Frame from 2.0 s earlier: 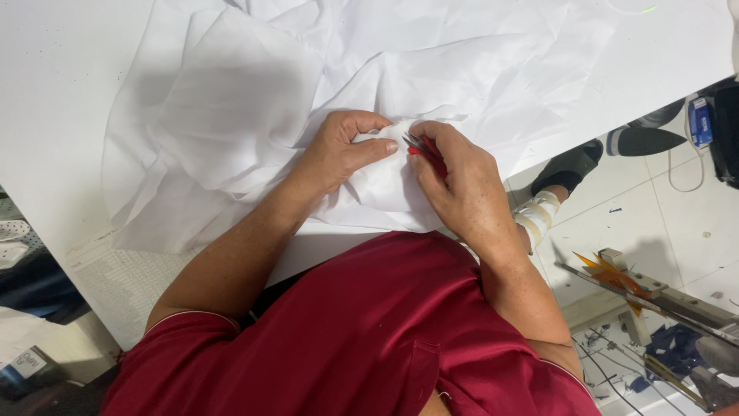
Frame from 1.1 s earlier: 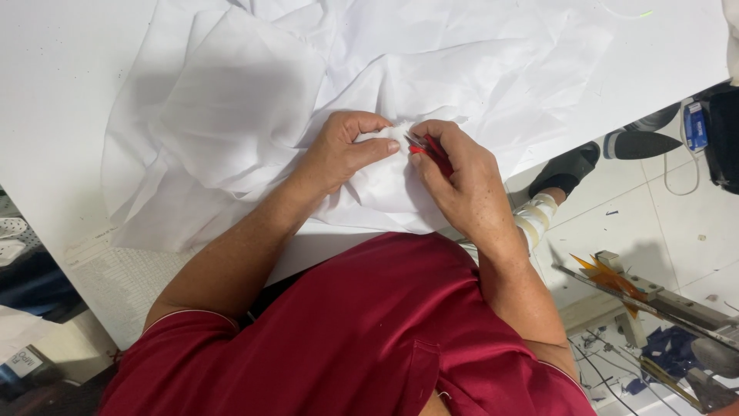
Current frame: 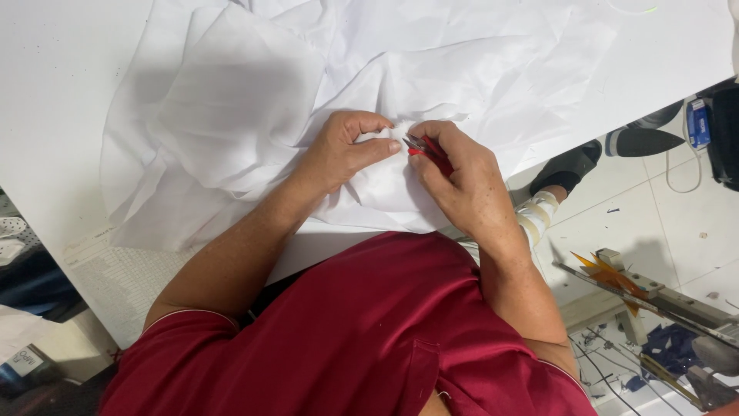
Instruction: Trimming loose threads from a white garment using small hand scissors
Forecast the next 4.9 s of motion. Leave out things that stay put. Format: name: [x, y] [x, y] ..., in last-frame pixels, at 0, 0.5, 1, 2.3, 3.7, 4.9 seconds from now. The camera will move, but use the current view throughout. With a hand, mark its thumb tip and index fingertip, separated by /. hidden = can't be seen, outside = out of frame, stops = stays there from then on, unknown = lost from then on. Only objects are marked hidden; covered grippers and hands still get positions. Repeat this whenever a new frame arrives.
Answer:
white garment: [335, 116] [335, 115] [332, 116] [334, 115] [349, 106] [335, 117]
red thread snips: [430, 150] [429, 150] [426, 150] [437, 172] [503, 123] [439, 160]
left hand: [401, 142]/[402, 139] [392, 139]/[394, 143] [389, 136]/[388, 151] [397, 154]/[388, 159] [400, 135]/[405, 146] [399, 135]/[402, 140]
right hand: [418, 157]/[415, 135] [416, 155]/[412, 137] [412, 158]/[408, 140] [421, 162]/[422, 126] [480, 115]/[498, 79] [428, 161]/[428, 141]

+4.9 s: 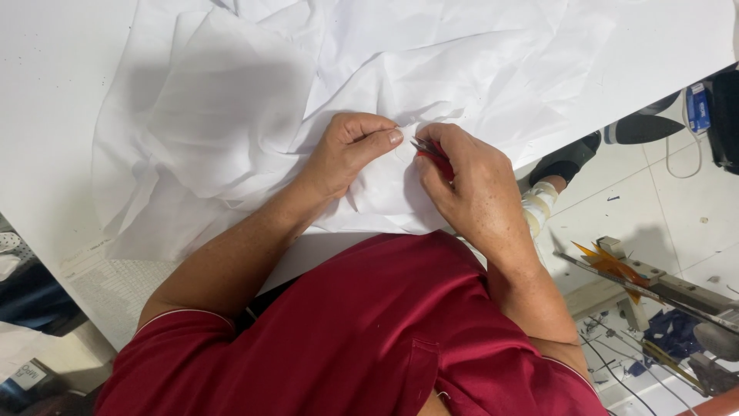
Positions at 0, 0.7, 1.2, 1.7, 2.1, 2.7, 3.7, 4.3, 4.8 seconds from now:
white garment: [329, 118] [327, 119] [327, 118] [325, 117] [324, 118] [323, 118] [323, 116] [321, 104] [293, 76]
red thread snips: [435, 157] [433, 156] [432, 154] [428, 152] [426, 153] [416, 158] [427, 180] [462, 133] hidden
left hand: [395, 133]/[398, 138] [394, 131]/[396, 138] [396, 133]/[396, 141] [398, 134]/[396, 146] [398, 136]/[397, 148] [399, 140]/[403, 146] [396, 122]/[393, 131] [396, 110]/[393, 127] [397, 107]/[381, 133]
right hand: [424, 158]/[423, 138] [421, 157]/[421, 137] [419, 155]/[420, 135] [417, 155]/[419, 136] [413, 160]/[418, 135] [413, 168]/[409, 112] [397, 167]/[402, 154] [426, 122]/[423, 114] unknown

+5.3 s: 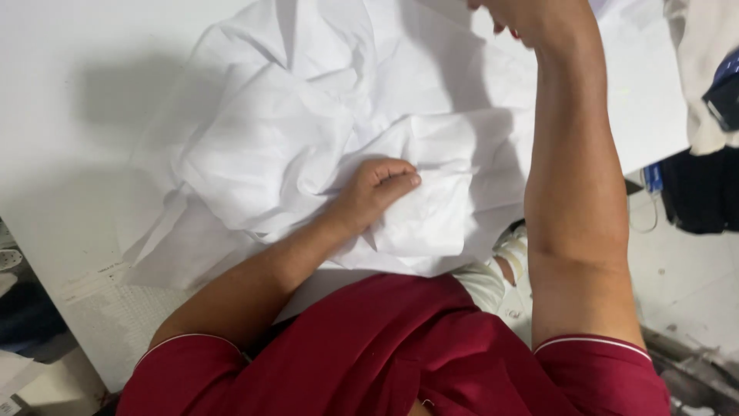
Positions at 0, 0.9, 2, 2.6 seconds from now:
white garment: [335, 144] [379, 179] [385, 184] [376, 181]
red thread snips: hidden [514, 215] [566, 236] hidden
left hand: [419, 181]/[409, 200] [416, 218]/[425, 215] [374, 184]/[383, 190] [356, 204]/[377, 213]

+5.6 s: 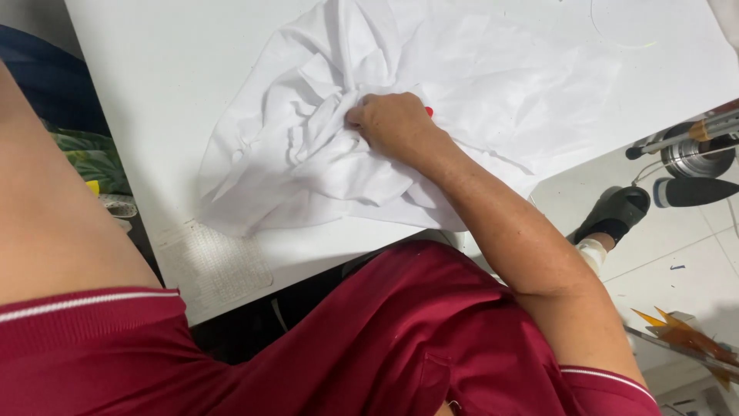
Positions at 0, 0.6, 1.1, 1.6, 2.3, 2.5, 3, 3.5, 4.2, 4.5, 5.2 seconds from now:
white garment: [387, 127] [378, 116] [396, 147] [417, 132] [412, 131] [409, 131] [431, 117] [436, 119] [450, 116] [412, 149] [383, 153]
red thread snips: [428, 112] [354, 82] [474, 35] [367, 119] [437, 114] [431, 116] [453, 140] [462, 163] [464, 164] [518, 178] [569, 221]
right hand: [362, 134]/[354, 127] [333, 96]/[325, 66] [416, 6]/[407, 30] [342, 127]/[342, 100] [357, 119]/[364, 122] [362, 127]/[366, 131] [388, 143]/[377, 138] [400, 173]/[388, 162] [399, 171]/[389, 162] [482, 167]/[475, 139] [537, 209]/[539, 207]

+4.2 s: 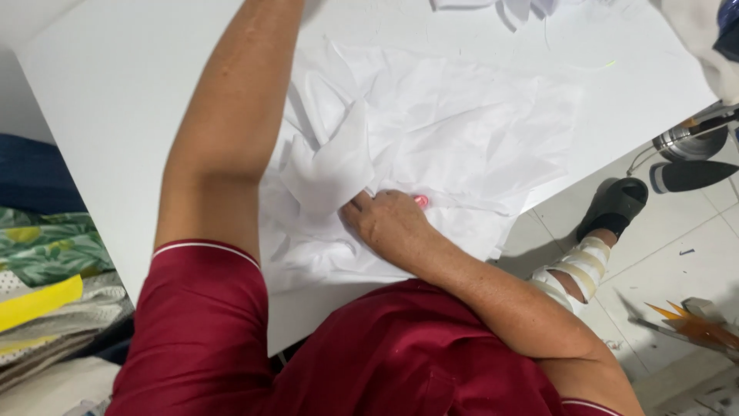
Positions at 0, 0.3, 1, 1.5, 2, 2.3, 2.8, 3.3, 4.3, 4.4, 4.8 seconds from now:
white garment: [393, 162] [361, 203] [339, 206] [344, 199] [357, 190] [329, 188] [339, 182] [333, 172] [334, 179] [336, 178] [342, 172]
red thread snips: [420, 201] [462, 220] [532, 247] [548, 245] [554, 238] [501, 200] [525, 155] stops
left hand: [347, 65]/[348, 28] [336, 147]/[338, 110] [113, 160]/[110, 152] [412, 220]/[419, 189] [408, 208]/[407, 203] [380, 204]/[378, 196] [387, 195]/[385, 197] [392, 192]/[391, 198] [401, 199]/[405, 200] [403, 201]/[407, 203] [411, 203]/[415, 208]
right hand: [361, 216]/[350, 209] [432, 209]/[420, 182] [501, 233]/[503, 230] [514, 228]/[517, 216] [527, 208]/[526, 207] [477, 191]/[484, 181] [675, 70]/[710, 48] outside [485, 189]/[500, 131] [429, 221]/[433, 168] [429, 224]/[423, 192]

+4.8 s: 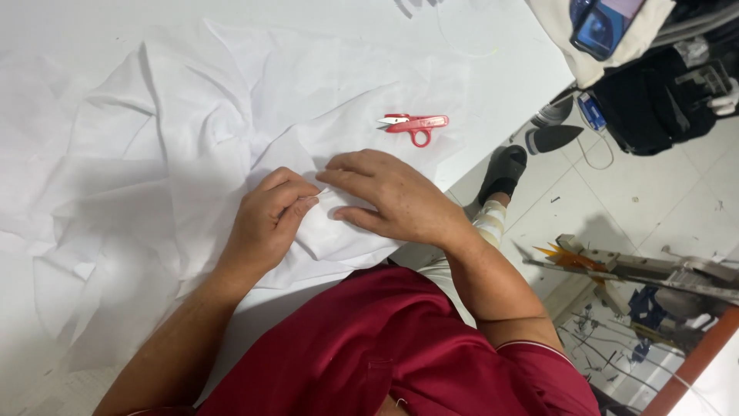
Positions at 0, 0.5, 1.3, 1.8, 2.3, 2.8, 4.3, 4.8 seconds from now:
white garment: [225, 173] [230, 164] [225, 177] [240, 202] [238, 182] [240, 182] [223, 199] [215, 197]
red thread snips: [416, 125] [416, 125] [416, 125] [390, 139] [382, 184] [392, 169] [406, 188] [392, 182]
left hand: [313, 195]/[319, 199] [308, 186]/[314, 192] [288, 191]/[292, 190] [298, 198]/[307, 204] [280, 200]/[302, 198] [305, 198]/[314, 198] [321, 212]/[326, 222] [322, 205]/[328, 214]
right hand: [333, 213]/[320, 180] [365, 190]/[362, 181] [402, 167]/[398, 161] [399, 141]/[397, 121] [361, 190]/[334, 158] [368, 186]/[367, 176] [382, 190]/[380, 175] [385, 189]/[398, 156]

